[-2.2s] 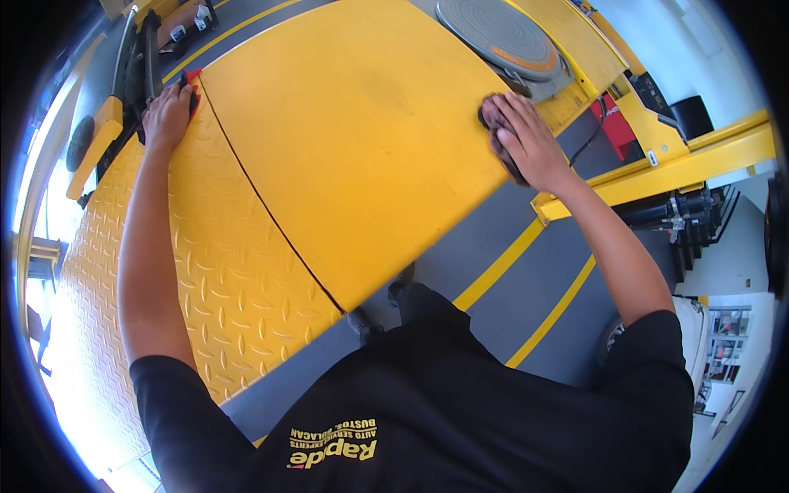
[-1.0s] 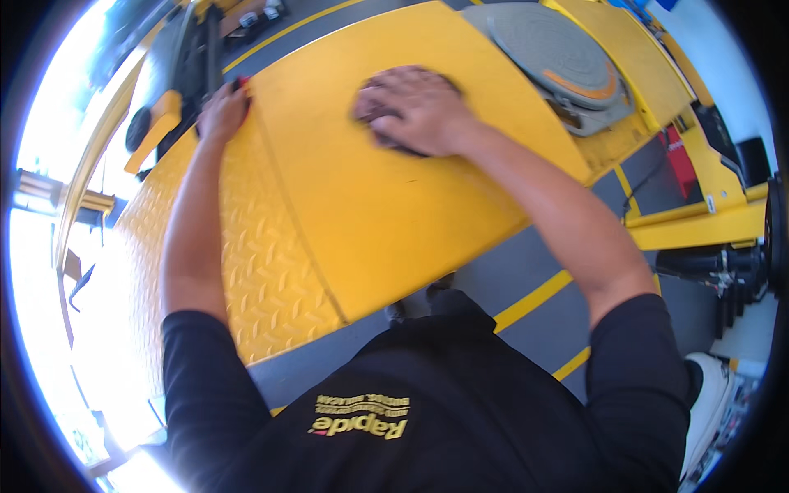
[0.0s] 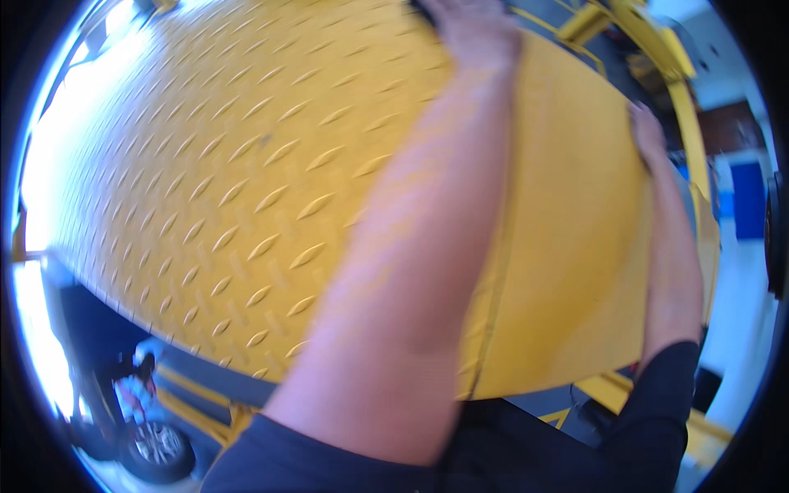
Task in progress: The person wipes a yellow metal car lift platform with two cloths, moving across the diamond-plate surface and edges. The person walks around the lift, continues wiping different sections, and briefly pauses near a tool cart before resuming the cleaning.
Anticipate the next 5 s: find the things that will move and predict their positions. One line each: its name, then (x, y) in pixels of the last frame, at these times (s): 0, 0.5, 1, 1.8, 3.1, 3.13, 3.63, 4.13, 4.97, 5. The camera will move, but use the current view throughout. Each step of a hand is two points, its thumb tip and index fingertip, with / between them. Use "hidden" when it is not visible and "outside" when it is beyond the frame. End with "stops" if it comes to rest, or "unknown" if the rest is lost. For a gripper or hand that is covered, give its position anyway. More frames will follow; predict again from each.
red and black cloth: (425, 12) (431, 15) (425, 1) (411, 1) (445, 11) (440, 12) (500, 28) (520, 70) (614, 234) (590, 296)
dirty gray-brown rag: (636, 121) (599, 100) (489, 32) (485, 165) (632, 306) (631, 302) (627, 304) (621, 316) (627, 325) (627, 327)
left hand: (496, 19)/(486, 11) (452, 3)/outside outside (425, 0)/outside (443, 21)/(449, 9) (448, 23)/(454, 12) (506, 56)/(509, 38) (513, 95)/(530, 80) (585, 258)/(606, 251) (568, 323)/(597, 317)
right hand: (631, 105)/(637, 103) (600, 91)/(597, 73) (470, 15)/(480, 2) (485, 152)/(491, 105) (648, 308)/(649, 295) (647, 307)/(647, 295) (643, 309)/(645, 300) (639, 316)/(641, 304) (641, 326)/(645, 311) (641, 328)/(645, 313)

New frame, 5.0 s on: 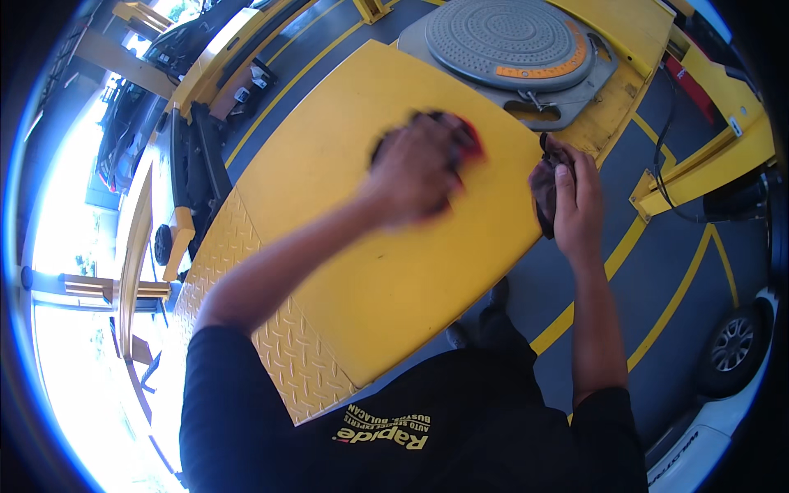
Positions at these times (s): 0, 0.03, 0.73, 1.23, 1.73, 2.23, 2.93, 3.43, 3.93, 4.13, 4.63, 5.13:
red and black cloth: (432, 150) (481, 210) (404, 79) (478, 226) (433, 242) (399, 241) (349, 250) (346, 257) (357, 259) (363, 263) (408, 369) (494, 299)
dirty gray-brown rag: (547, 185) (550, 186) (541, 185) (557, 184) (578, 141) (583, 124) (610, 76) (617, 67) (636, 122) (574, 88) (269, 88) (285, 108)
left hand: (430, 200)/(447, 166) (487, 251)/(516, 212) (430, 81)/(418, 59) (496, 268)/(516, 218) (457, 251)/(439, 218) (420, 231)/(389, 208) (356, 241)/(327, 231) (353, 242)/(322, 237) (372, 235)/(335, 236) (384, 238)/(349, 238) (379, 390)/(373, 356) (471, 302)/(488, 286)
right hand: (563, 165)/(555, 144) (566, 167)/(557, 144) (554, 171)/(552, 148) (563, 168)/(554, 147) (560, 165)/(545, 142) (580, 132)/(568, 119) (598, 78)/(599, 62) (624, 75)/(614, 59) (630, 101)/(613, 100) (571, 55)/(537, 51) (258, 85)/(251, 80) (265, 121)/(283, 120)

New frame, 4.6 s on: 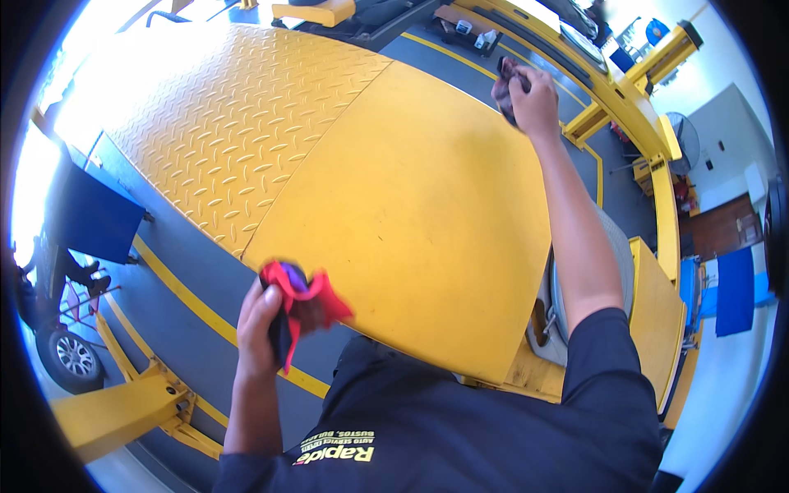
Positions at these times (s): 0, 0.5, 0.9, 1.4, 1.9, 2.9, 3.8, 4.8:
red and black cloth: (300, 308) (378, 353) (380, 360) (370, 363) (380, 358) (385, 370) (269, 364) (257, 310)
dirty gray-brown rag: (509, 91) (487, 104) (554, 148) (559, 233) (565, 235) (621, 179) (606, 25) (495, 49)
smooth yellow metal cover plate: (413, 210) (413, 210) (413, 210) (413, 210) (413, 210) (443, 213) (445, 167) (369, 64)
left hand: (270, 290)/(295, 269) (371, 336)/(385, 343) (374, 343)/(387, 339) (362, 330)/(377, 337) (365, 309)/(394, 329) (360, 313)/(398, 343) (228, 310)/(304, 297) (338, 288)/(243, 208)
right hand: (512, 82)/(515, 72) (472, 87)/(474, 104) (552, 137)/(551, 141) (557, 213)/(554, 217) (556, 221)/(561, 212) (609, 169)/(607, 158) outside (495, 27)/(505, 29)

